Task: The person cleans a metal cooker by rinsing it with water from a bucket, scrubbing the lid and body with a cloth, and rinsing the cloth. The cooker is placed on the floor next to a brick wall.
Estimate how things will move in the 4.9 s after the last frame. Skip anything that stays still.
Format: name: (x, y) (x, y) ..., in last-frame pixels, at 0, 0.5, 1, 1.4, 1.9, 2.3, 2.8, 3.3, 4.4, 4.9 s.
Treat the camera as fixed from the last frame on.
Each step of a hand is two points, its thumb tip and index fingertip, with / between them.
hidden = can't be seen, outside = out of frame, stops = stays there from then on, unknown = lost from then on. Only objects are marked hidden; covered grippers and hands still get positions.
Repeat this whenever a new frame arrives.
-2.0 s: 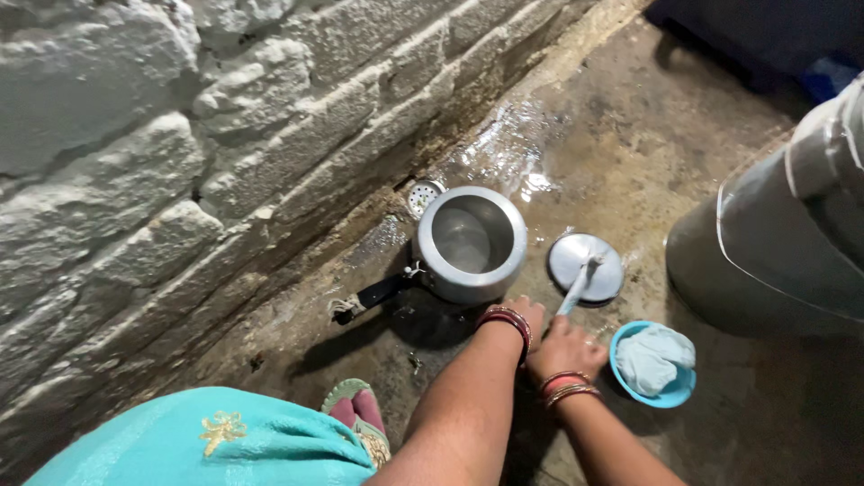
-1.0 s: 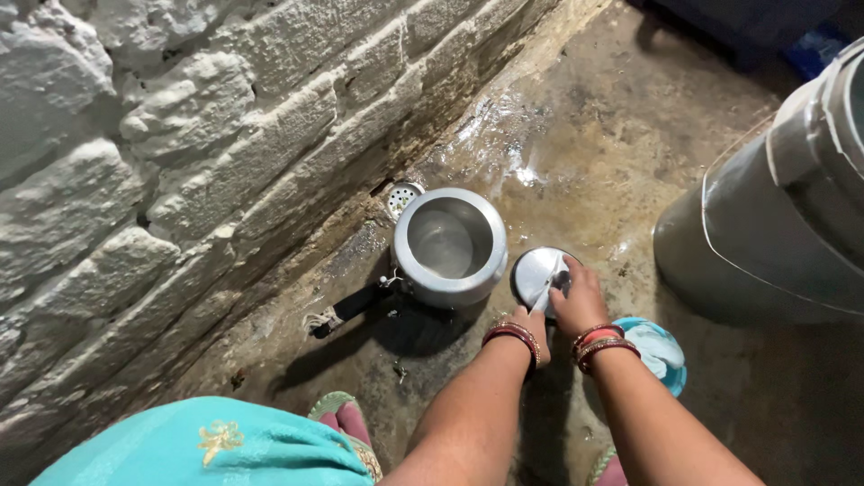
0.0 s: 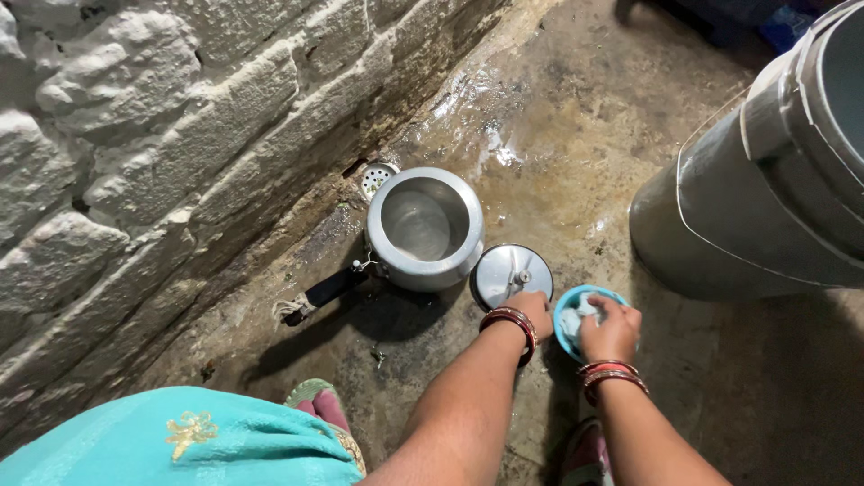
pale blue scrubbing cloth: (581, 317) (576, 317) (582, 296) (588, 298) (586, 294) (589, 313) (608, 297) (581, 273) (566, 252) (536, 265)
small pressure cooker whistle weight: (521, 278) (521, 278) (521, 278) (521, 278) (521, 278) (521, 278) (521, 278) (521, 278) (521, 278) (513, 255)
left hand: (549, 318)/(544, 308) (547, 311)/(551, 308) (587, 310)/(565, 295) (595, 297)/(574, 295) (603, 290)/(596, 300) (597, 288)/(587, 301) (580, 274)/(580, 261) (567, 277)/(558, 286) (515, 298)/(493, 278) (516, 307)/(503, 280)
right hand: (589, 318)/(592, 304) (596, 294)/(597, 294) (598, 299)/(598, 289) (570, 323)/(586, 307) (589, 297)/(600, 290) (565, 332)/(583, 303) (632, 279)/(620, 276) (574, 281)/(581, 259) (572, 251)/(576, 238) (520, 291)/(524, 246)

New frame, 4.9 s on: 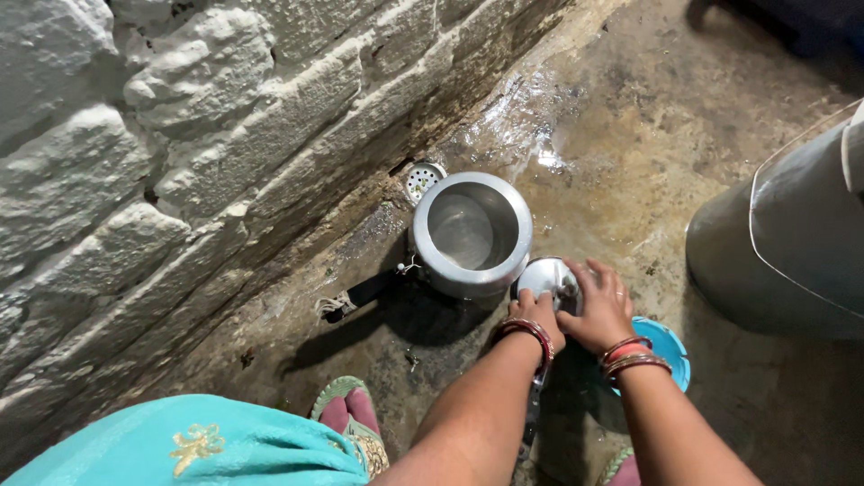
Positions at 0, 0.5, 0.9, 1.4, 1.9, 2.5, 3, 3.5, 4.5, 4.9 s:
metal pressure cooker lid with handle: (551, 292) (559, 291) (560, 294) (556, 294) (541, 291) (539, 291) (537, 292) (537, 294) (599, 238) (592, 267)
pale blue scrubbing cloth: (583, 290) hidden hidden hidden hidden (581, 316) (577, 317) (583, 311) (650, 249) (653, 282)
small pressure cooker whistle weight: (568, 289) (572, 285) (579, 293) (570, 290) (558, 286) (611, 284) hidden hidden (608, 342) (608, 342)
left hand: (557, 331)/(544, 300) (555, 300)/(560, 283) (561, 297)/(562, 288) (553, 304)/(551, 292) (545, 303)/(540, 268) (546, 318)/(546, 266) (548, 319)/(542, 267) (553, 336)/(530, 320) (583, 299)/(572, 298) (567, 341)/(562, 323)
right hand: (563, 315)/(571, 268) (566, 298)/(572, 281) (564, 297)/(577, 289) (562, 296)/(574, 290) (543, 291)/(552, 288) (599, 292)/(603, 279) (586, 293)/(588, 276) (595, 299)/(583, 280) (680, 210)/(675, 193) (666, 243)/(660, 228)

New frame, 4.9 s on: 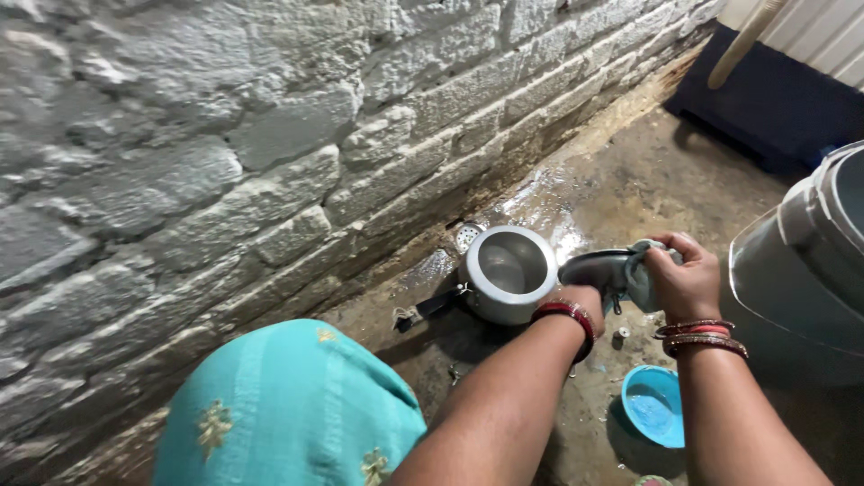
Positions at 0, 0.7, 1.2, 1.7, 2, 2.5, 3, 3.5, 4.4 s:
metal pressure cooker lid with handle: (603, 273) (616, 270) (628, 280) (600, 274) (614, 270) (608, 272) (594, 269) (593, 282) (606, 269)
pale blue scrubbing cloth: (644, 275) (675, 264) (653, 277) (612, 261) (637, 273) (621, 257) (603, 249) (616, 285) (621, 252)
left hand: (590, 320)/(585, 312) (611, 292)/(615, 273) (616, 300)/(632, 283) (614, 283)/(622, 275) (603, 292)/(618, 280) (607, 287)/(614, 275) (606, 283)/(617, 274) (580, 306)/(589, 291) (612, 293)/(615, 286)
right hand: (648, 248)/(645, 241) (699, 246)/(685, 231) (662, 251)/(651, 245) (626, 260)/(628, 253) (652, 243)/(645, 238) (637, 254)/(634, 251) (621, 253)/(620, 247) (638, 258)/(620, 257) (634, 248)/(623, 240)

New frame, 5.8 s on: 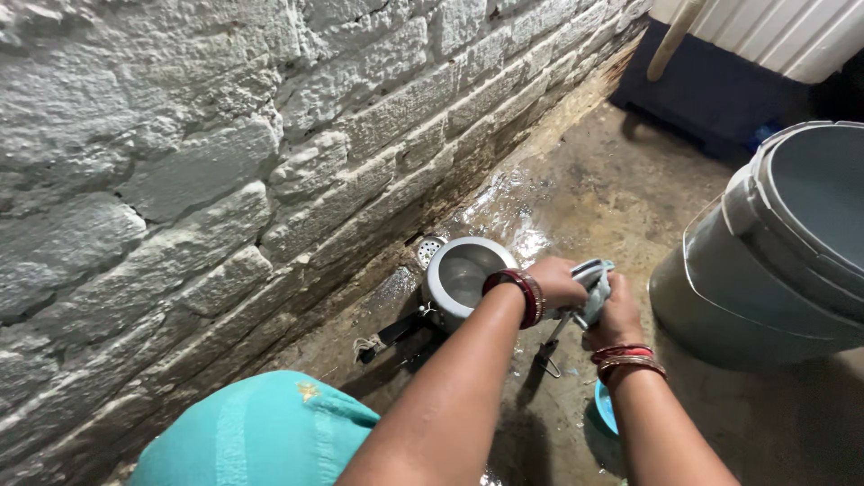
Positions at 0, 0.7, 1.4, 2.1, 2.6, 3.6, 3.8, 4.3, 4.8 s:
metal pressure cooker lid with handle: (582, 279) (552, 286) (593, 270) (585, 271) (579, 280) (570, 292) (551, 283) (543, 261) (546, 259)
pale blue scrubbing cloth: (594, 297) (589, 252) (607, 255) (602, 266) (615, 273) (595, 256) (582, 262) (544, 278) (564, 301)
left hand: (585, 297)/(586, 292) (561, 287)/(562, 273) (595, 284)/(601, 266) (582, 299)/(591, 269) (581, 295)/(586, 270) (570, 252)/(574, 259) (555, 254)/(560, 256) (544, 238)/(550, 244) (522, 231)/(541, 233)
right hand: (611, 273)/(590, 273) (597, 224)/(591, 222) (608, 232)/(618, 236) (607, 240)/(612, 244) (612, 242)/(623, 245) (612, 232)/(601, 235) (549, 281)/(553, 273) (547, 288)/(550, 271) (556, 299)/(562, 297)

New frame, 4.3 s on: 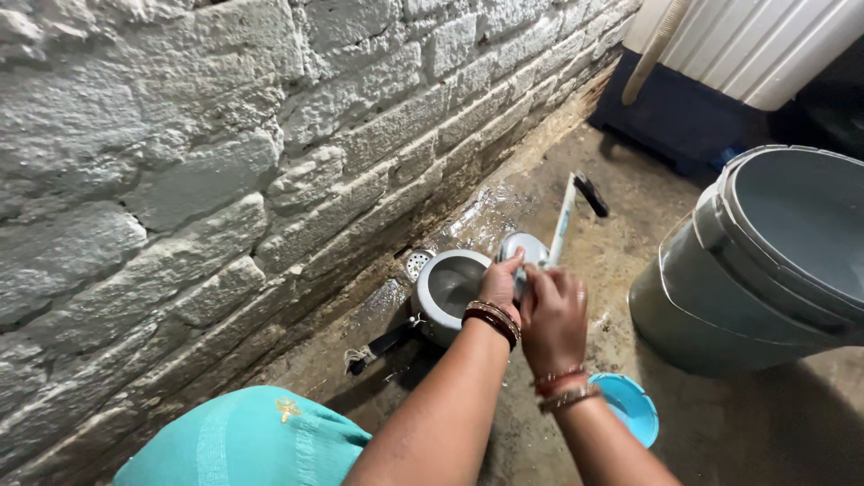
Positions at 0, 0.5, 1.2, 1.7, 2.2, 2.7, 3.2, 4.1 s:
metal pressure cooker lid with handle: (522, 266) (526, 263) (536, 287) (543, 291) (528, 356) (528, 347) (519, 349) (535, 353)
pale blue scrubbing cloth: (524, 281) (543, 303) (579, 293) (621, 267) (567, 308) (552, 338) (538, 368) (565, 275)
left hand: (523, 243)/(528, 249) (502, 237)/(519, 239) (524, 257)/(526, 256) (533, 264)/(542, 259) (550, 265)/(538, 251) (574, 270)/(561, 266) (541, 274)/(532, 257) (556, 304)/(555, 285)
right hand: (528, 290)/(529, 274) (536, 301)/(542, 299) (583, 268)/(582, 264) (632, 233)/(638, 233) (572, 278)/(576, 277) (540, 304)/(543, 298) (545, 340)/(538, 332) (571, 260)/(582, 257)

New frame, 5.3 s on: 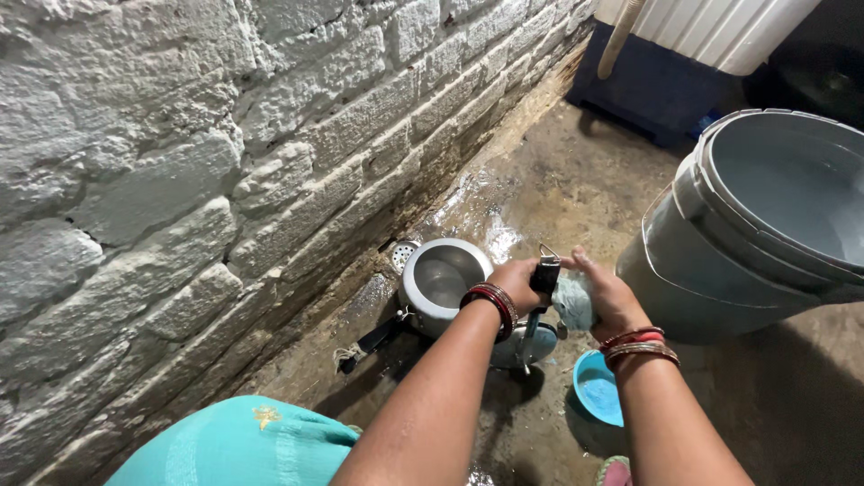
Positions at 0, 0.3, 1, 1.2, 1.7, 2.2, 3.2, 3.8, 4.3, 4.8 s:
pale blue scrubbing cloth: (574, 301) (580, 293) (584, 301) (583, 293) (582, 277) (573, 271) (539, 288) (525, 294) (527, 302) (530, 285)
left hand: (550, 303)/(549, 275) (545, 300)/(550, 270) (539, 303)/(542, 242) (547, 301)/(542, 247) (561, 283)/(551, 254) (551, 274)/(551, 251) (528, 238)/(539, 248) (525, 239)/(542, 248) (517, 239)/(535, 242) (519, 236)/(539, 237)
right hand: (582, 257)/(564, 267) (570, 253)/(558, 269) (577, 261)/(559, 265) (572, 261)/(563, 260) (576, 244)/(567, 239) (562, 236)/(561, 235) (539, 273)/(550, 272) (540, 272)/(544, 268) (544, 283)/(543, 276) (528, 255)/(536, 253)

